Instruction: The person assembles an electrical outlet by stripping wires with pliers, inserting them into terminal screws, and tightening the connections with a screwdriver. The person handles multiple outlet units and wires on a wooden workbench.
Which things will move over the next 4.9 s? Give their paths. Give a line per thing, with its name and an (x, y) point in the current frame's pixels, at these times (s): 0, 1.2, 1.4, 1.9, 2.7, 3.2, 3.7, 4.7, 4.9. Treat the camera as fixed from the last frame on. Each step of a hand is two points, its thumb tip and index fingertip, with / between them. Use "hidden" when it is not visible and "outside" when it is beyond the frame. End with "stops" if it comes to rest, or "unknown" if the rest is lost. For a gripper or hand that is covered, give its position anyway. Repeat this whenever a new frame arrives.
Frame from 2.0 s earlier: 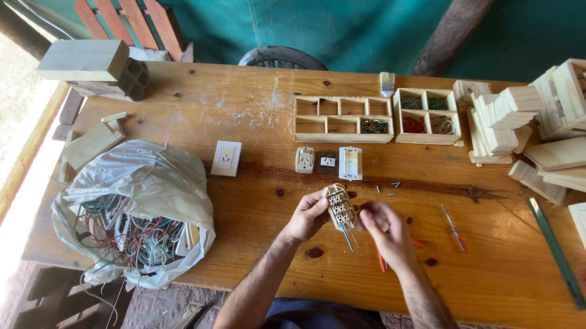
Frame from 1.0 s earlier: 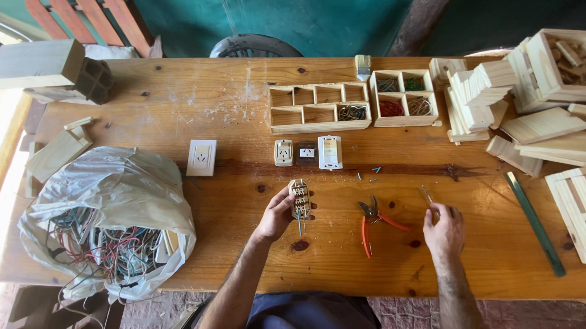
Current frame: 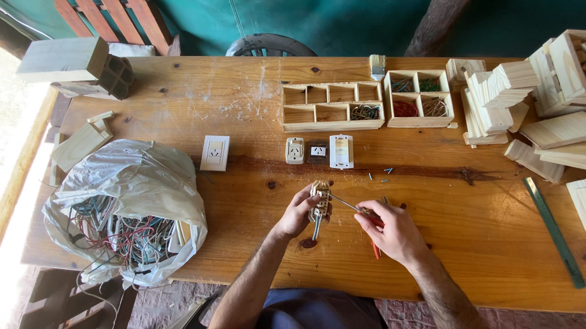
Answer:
red-handled screwdriver: (357, 209) (348, 229) (348, 229) (344, 227) (346, 227) (353, 229) (345, 225) (355, 233) (351, 233)
left hand: (318, 195)/(328, 181) (319, 196)/(328, 184) (320, 195)/(328, 184) (319, 194)/(328, 182) (321, 195)/(326, 188) (323, 190)/(329, 186) (313, 180)/(328, 187) (319, 185)/(328, 195) (319, 185)/(328, 195)
right hand: (359, 215)/(356, 205) (348, 234)/(352, 226) (347, 234)/(352, 224) (350, 233)/(345, 222) (345, 234)/(355, 228) (349, 233)/(356, 223) (345, 224)/(353, 231) (347, 245)/(358, 229) (347, 240)/(362, 239)

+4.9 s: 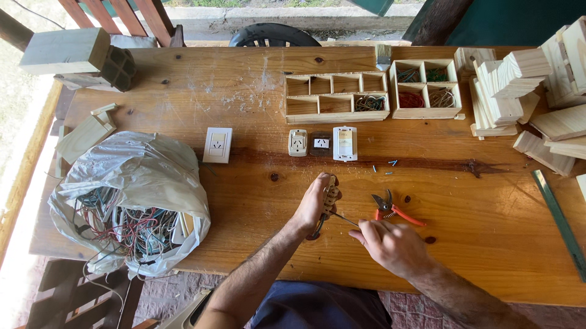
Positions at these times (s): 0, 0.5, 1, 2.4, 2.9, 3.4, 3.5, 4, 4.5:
beige switch module with short wires: (330, 196) (328, 195) (334, 195) (315, 194) (317, 196) (314, 197) (312, 198) (312, 203) (323, 203)
red-handled screwdriver: (357, 226) (359, 225) (358, 222) (338, 221) (345, 223) (344, 213) (342, 215) (341, 220) (352, 220)
left hand: (324, 177)/(333, 188) (322, 175)/(335, 180) (330, 179)/(340, 186) (311, 170)/(311, 168) (314, 172)/(321, 176) (312, 170)/(322, 187) (310, 172)/(321, 189) (310, 176)/(321, 191) (322, 177)/(330, 191)
right hand: (352, 233)/(368, 232) (350, 236)/(362, 225) (357, 224)/(368, 234) (334, 231)/(342, 224) (337, 231)/(347, 227) (348, 221)/(346, 216) (344, 222)/(343, 217) (353, 223)/(339, 221) (346, 228)/(354, 224)

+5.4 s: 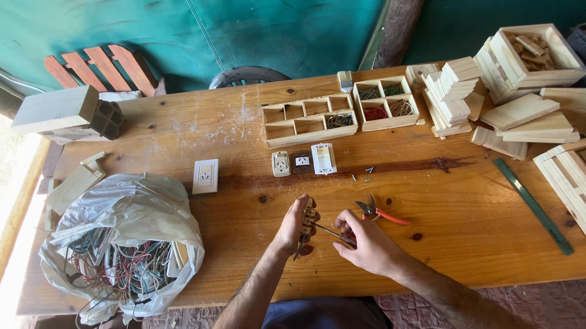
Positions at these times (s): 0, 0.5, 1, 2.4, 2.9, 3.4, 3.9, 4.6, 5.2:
beige switch module with short wires: (309, 220) (308, 223) (302, 220) (302, 210) (303, 211) (304, 212) (308, 209) (305, 213) (302, 212)
red-handled screwdriver: (341, 238) (336, 238) (332, 234) (331, 223) (332, 223) (332, 226) (335, 221) (333, 226) (330, 222)
left hand: (303, 197)/(313, 208) (302, 201)/(306, 201) (297, 199)/(304, 204) (297, 189)/(306, 192) stops
right hand: (332, 252)/(336, 234) (329, 243)/(336, 241) (329, 243)/(337, 235) (325, 230)/(336, 231) (330, 230)/(340, 225) (328, 235)/(334, 234) (332, 229)/(337, 222) (329, 231)/(334, 220) (329, 230)/(333, 221)

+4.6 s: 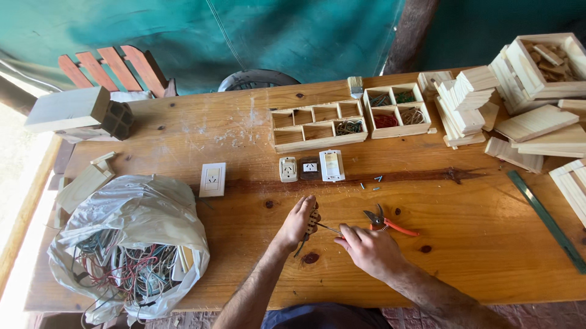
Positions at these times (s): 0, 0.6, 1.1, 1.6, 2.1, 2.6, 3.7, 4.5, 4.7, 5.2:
red-handled screwdriver: (341, 235) (338, 231) (338, 234) (343, 228) (339, 225) (344, 222) (344, 235) (338, 230) stops
left hand: (311, 198)/(316, 198) (309, 195)/(317, 201) (310, 199)/(318, 206) (305, 196)/(313, 209) (308, 197)/(316, 210) (309, 196)/(315, 201) (310, 209)/(319, 218) (306, 202)/(312, 214) stops
right hand: (336, 240)/(342, 229) (337, 240)/(341, 230) (333, 239)/(343, 247) (340, 234)/(341, 221) (351, 227)/(343, 221) (340, 237)/(341, 228) (341, 239)/(351, 235) (338, 236)/(343, 226) stops

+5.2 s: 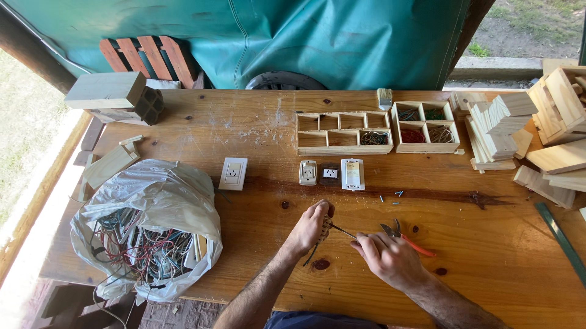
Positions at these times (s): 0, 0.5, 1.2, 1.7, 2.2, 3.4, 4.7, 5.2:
beige switch module with short wires: (325, 226) (325, 227) (325, 228) (323, 232) (322, 229) (331, 231) (362, 222) (359, 225)
red-handled screwdriver: (354, 238) (357, 240) (355, 245) (353, 245) (353, 244) (443, 222) (448, 223) (448, 223)
left hand: (324, 204)/(328, 218) (325, 205)/(330, 219) (324, 209)/(329, 221) (322, 210)/(327, 224) (322, 210)/(327, 223) (336, 220)/(342, 218) (363, 211)/(351, 209) (360, 210)/(356, 209)
right hand: (353, 243)/(363, 238) (349, 251)/(362, 240) (349, 250)/(361, 249) (350, 248)/(363, 250) (344, 255)/(356, 247) (431, 225)/(444, 222) (377, 237)/(376, 234) (378, 242)/(376, 244)

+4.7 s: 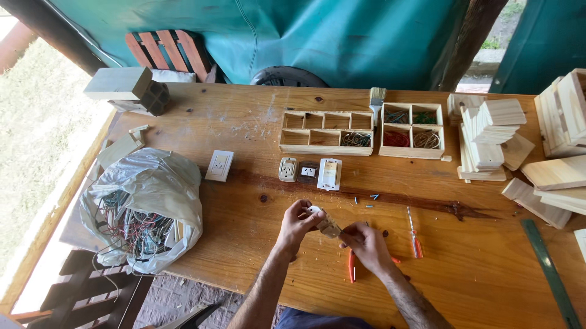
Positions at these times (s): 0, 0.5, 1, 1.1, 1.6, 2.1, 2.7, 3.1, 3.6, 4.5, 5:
beige switch module with short wires: (325, 223) (324, 226) (335, 227) (337, 226) (353, 219) (356, 218) (354, 222) stops
left hand: (323, 212)/(314, 209) (324, 211)/(324, 209) (342, 214)/(336, 207) (344, 213)/(337, 206) (346, 219)/(347, 211) (351, 216)/(352, 210) (353, 215)/(347, 211) (357, 219)/(347, 212) (363, 224)/(350, 213) (352, 223)/(349, 211) (355, 226)/(352, 212)
right hand: (341, 239)/(342, 236) (340, 243)/(340, 245) (343, 231)/(344, 224) (344, 232)/(347, 223) (359, 221)/(360, 218) (362, 220)/(363, 217) (360, 229)/(361, 223) stops

